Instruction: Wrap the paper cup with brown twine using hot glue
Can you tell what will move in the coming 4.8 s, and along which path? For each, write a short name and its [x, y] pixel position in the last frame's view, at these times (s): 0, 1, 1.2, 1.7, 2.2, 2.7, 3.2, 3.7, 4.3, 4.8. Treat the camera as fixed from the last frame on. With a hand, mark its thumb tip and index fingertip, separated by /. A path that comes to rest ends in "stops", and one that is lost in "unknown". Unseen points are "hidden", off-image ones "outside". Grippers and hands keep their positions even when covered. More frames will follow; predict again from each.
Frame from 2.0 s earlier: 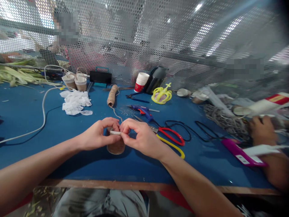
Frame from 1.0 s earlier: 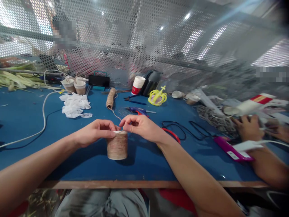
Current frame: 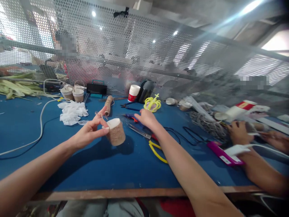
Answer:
blue hot glue gun: [135, 118] [137, 126] [136, 134] [135, 136] [136, 136] [135, 136] [137, 135] [136, 136] [139, 132] [138, 134]
right hand: [132, 114]/[134, 115] [129, 133]/[128, 134] [128, 139]/[131, 143] [129, 140]/[127, 144] [133, 140]/[128, 142] [132, 141]/[128, 143] [132, 138]/[130, 141] [131, 140]/[129, 144] [132, 138]/[134, 146] [131, 138]/[131, 142]

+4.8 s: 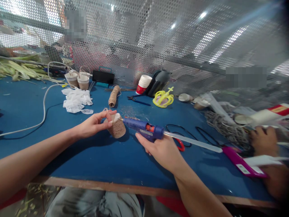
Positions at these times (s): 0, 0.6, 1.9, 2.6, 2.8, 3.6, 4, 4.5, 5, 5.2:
blue hot glue gun: [146, 129] [146, 128] [143, 132] [146, 128] [146, 127] [146, 126] [145, 129] [144, 129] [144, 123] [147, 117]
right hand: [138, 133]/[137, 136] [138, 133]/[139, 140] [136, 136]/[137, 144] [138, 133]/[143, 142] [138, 132]/[146, 144] [138, 132]/[146, 143] [138, 134]/[141, 143] [137, 135]/[140, 143] [137, 129]/[142, 139] [139, 125]/[142, 129]

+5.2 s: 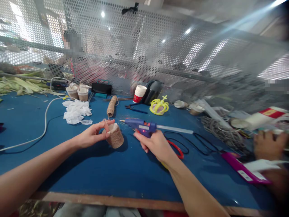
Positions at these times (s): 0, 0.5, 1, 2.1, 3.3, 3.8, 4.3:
twine-wrapped paper cup: [115, 136] [113, 138] [113, 154] [112, 152] [112, 160] [113, 160] [113, 156]
blue hot glue gun: [142, 126] [141, 115] [139, 122] stops
left hand: [111, 134]/[107, 135] [109, 135]/[106, 135] [111, 147]/[105, 146] [108, 143]/[105, 143] [103, 147]/[102, 147] [102, 145]/[104, 144] [104, 143]/[106, 141]
right hand: [136, 134]/[139, 138] [138, 117]/[139, 118] [116, 117]/[111, 126] [124, 139]/[127, 142] [125, 142]/[129, 147] [126, 144]/[131, 147] [127, 144]/[132, 146]

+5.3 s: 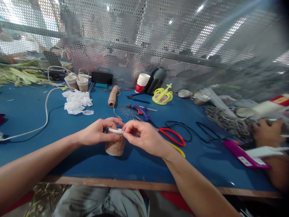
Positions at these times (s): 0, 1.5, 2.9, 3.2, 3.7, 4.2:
twine-wrapped paper cup: [115, 142] [119, 150] [117, 124] stops
blue hot glue gun: [142, 111] hidden [150, 108] [145, 123] [141, 127] [141, 127]
left hand: [120, 138]/[115, 139] [119, 145]/[114, 144] [115, 121]/[110, 124] stops
right hand: [125, 134]/[127, 136] [123, 116]/[118, 117] [142, 115]/[141, 116] [138, 130]/[141, 138] [135, 133]/[140, 141] [135, 133]/[141, 141]

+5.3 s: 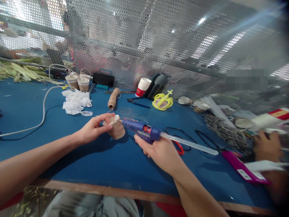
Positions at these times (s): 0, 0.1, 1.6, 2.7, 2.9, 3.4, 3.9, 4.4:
right hand: [136, 136]/[138, 143] [135, 136]/[138, 143] [135, 139]/[139, 147] [135, 138]/[140, 148] [135, 139]/[139, 149] [132, 141]/[140, 151] [136, 136]/[138, 143] [137, 133]/[140, 143]

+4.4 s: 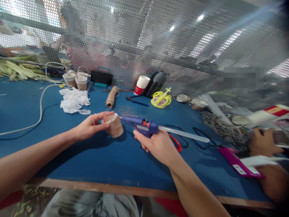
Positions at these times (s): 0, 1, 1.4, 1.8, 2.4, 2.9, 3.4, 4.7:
blue hot glue gun: [142, 125] [143, 122] [142, 127] [143, 124] [141, 127] [142, 122] [140, 128] [142, 110]
right hand: [135, 131]/[138, 141] [136, 130]/[139, 138] [135, 135]/[139, 143] [135, 131]/[141, 141] [134, 134]/[137, 141] [135, 128]/[139, 137] [133, 135]/[138, 144] [139, 112]/[141, 111]

